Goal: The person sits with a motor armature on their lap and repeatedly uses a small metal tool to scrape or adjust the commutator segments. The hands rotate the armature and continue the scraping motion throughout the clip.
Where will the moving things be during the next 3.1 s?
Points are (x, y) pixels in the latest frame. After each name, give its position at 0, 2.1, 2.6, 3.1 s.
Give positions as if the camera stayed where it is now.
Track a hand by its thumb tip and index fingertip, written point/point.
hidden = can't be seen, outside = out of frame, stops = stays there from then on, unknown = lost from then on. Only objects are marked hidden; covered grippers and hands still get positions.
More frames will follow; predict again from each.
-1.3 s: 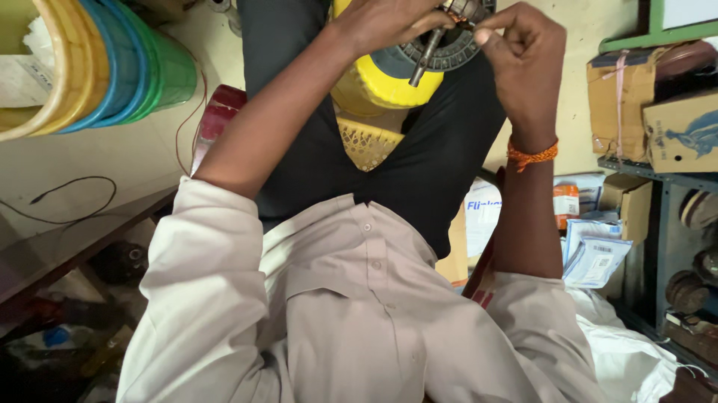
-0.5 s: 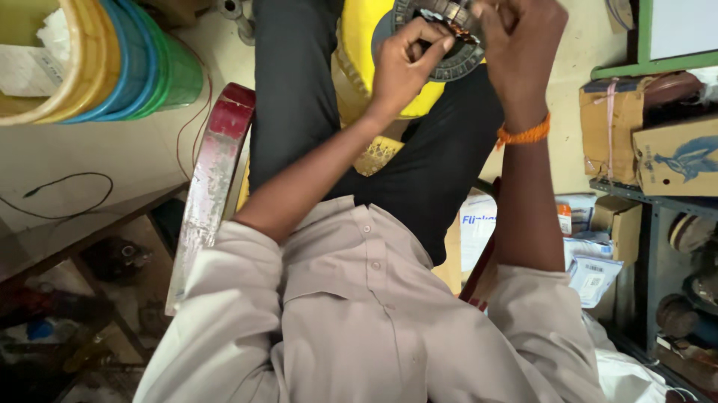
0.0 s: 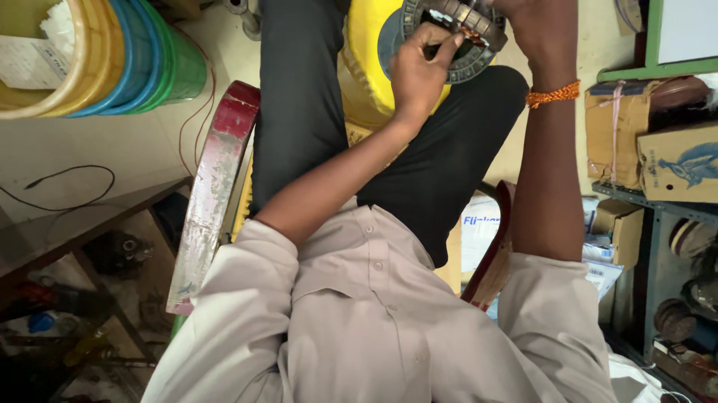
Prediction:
left hand: (458, 34)/(451, 37) (457, 31)/(443, 35) (469, 41)/(477, 8) (449, 45)/(475, 35)

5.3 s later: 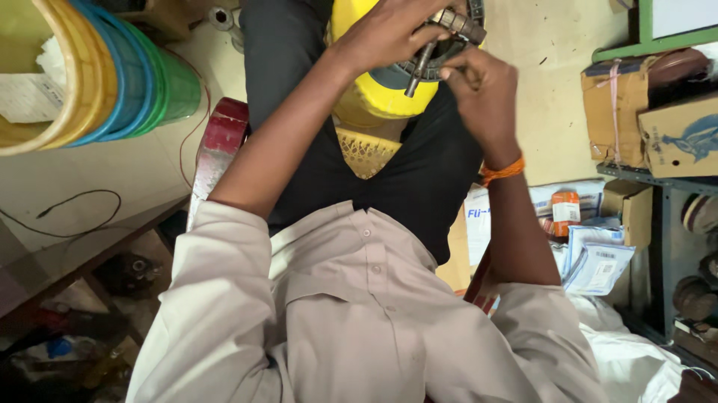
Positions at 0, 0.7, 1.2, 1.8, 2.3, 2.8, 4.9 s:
left hand: (439, 40)/(470, 6) (431, 46)/(424, 54) (433, 34)/(425, 38) (443, 38)/outside (444, 36)/(456, 5) (448, 37)/(462, 5) (442, 27)/(427, 32)
right hand: (445, 71)/(450, 72) outside/(489, 6) outside (518, 19)/(514, 19) (488, 42)/(486, 41) (454, 65)/(454, 62) unknown

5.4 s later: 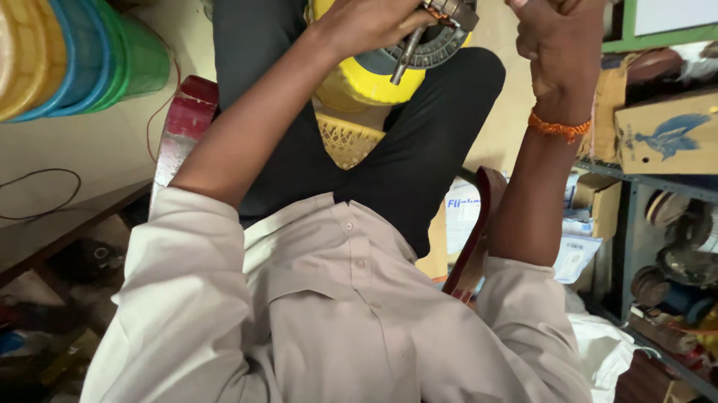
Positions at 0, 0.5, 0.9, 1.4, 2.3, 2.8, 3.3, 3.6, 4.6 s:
metal motor armature with shaft: (438, 9) (435, 4) outside outside outside (425, 2) outside outside (435, 1)
right hand: outside/(534, 18) (433, 57)/(438, 57) (440, 82)/(446, 81) outside (467, 32)/(467, 28) (423, 76)/(430, 75) outside outside (435, 52)/(439, 53)

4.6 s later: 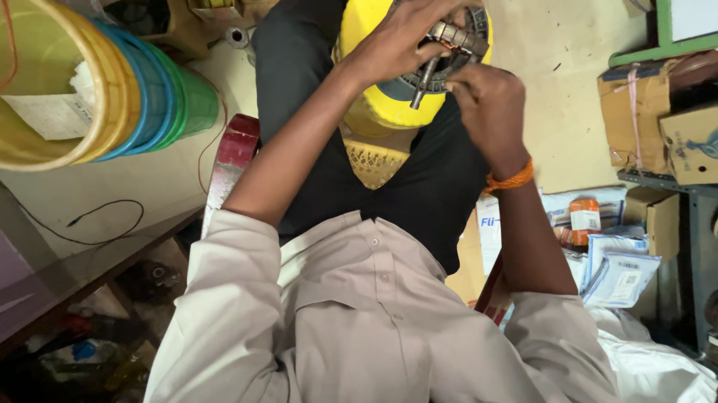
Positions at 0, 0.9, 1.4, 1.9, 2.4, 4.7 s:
left hand: (448, 53)/(474, 7) (432, 55)/(428, 62) (438, 52)/(425, 52) (457, 54)/(463, 23) (445, 59)/(469, 44) (440, 66)/(469, 49)
right hand: (452, 80)/(455, 81) (467, 8)/(488, 24) (481, 19)/(488, 20) (510, 35)/(505, 35) (452, 90)/(453, 87) (449, 89)/(449, 86)

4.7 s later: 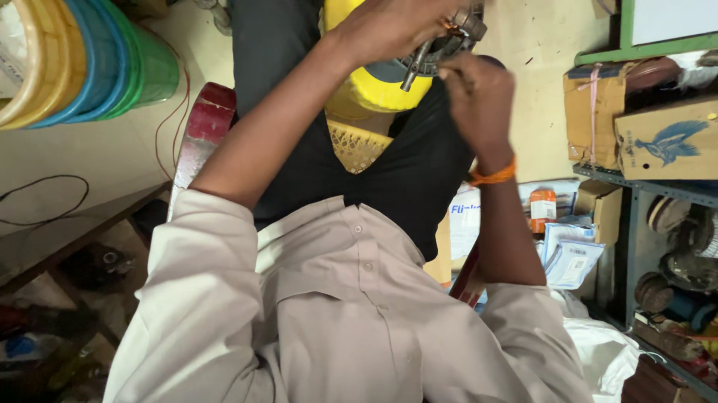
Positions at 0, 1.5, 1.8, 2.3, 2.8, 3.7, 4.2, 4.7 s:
metal motor armature with shaft: (447, 18) (448, 19) (444, 21) (443, 19) (437, 7) (442, 12) stops
left hand: (435, 44)/(468, 29) (448, 30)/(457, 14) (440, 29)/(447, 19) (424, 56)/(432, 50) (429, 36)/(424, 42) unknown
right hand: (443, 69)/(444, 67) (536, 1)/(557, 20) (494, 37)/(497, 42) (442, 86)/(446, 84) outside (523, 23)/(522, 21) (465, 56)/(465, 52) (437, 96)/(439, 94)

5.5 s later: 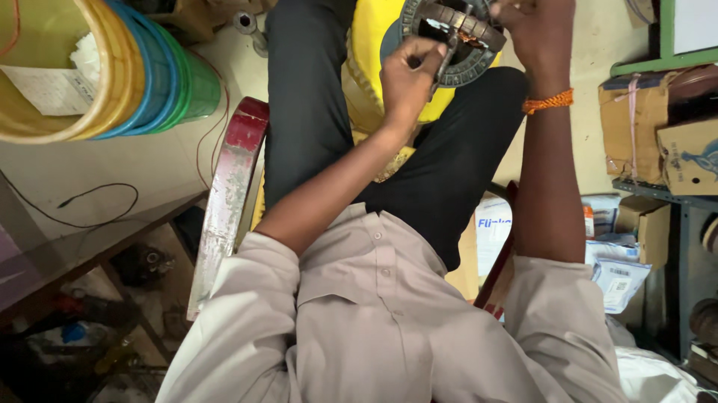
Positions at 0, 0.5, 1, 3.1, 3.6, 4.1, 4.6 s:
metal motor armature with shaft: (460, 25) (462, 27) (464, 29) (466, 14) (464, 19) (464, 8) (467, 9)
right hand: (497, 10)/(506, 8) (522, 32)/(520, 29) (463, 80)/(467, 81) (505, 13)/(509, 13) (497, 22)/(501, 18) (490, 28)/(493, 29) (490, 25)/(492, 9)

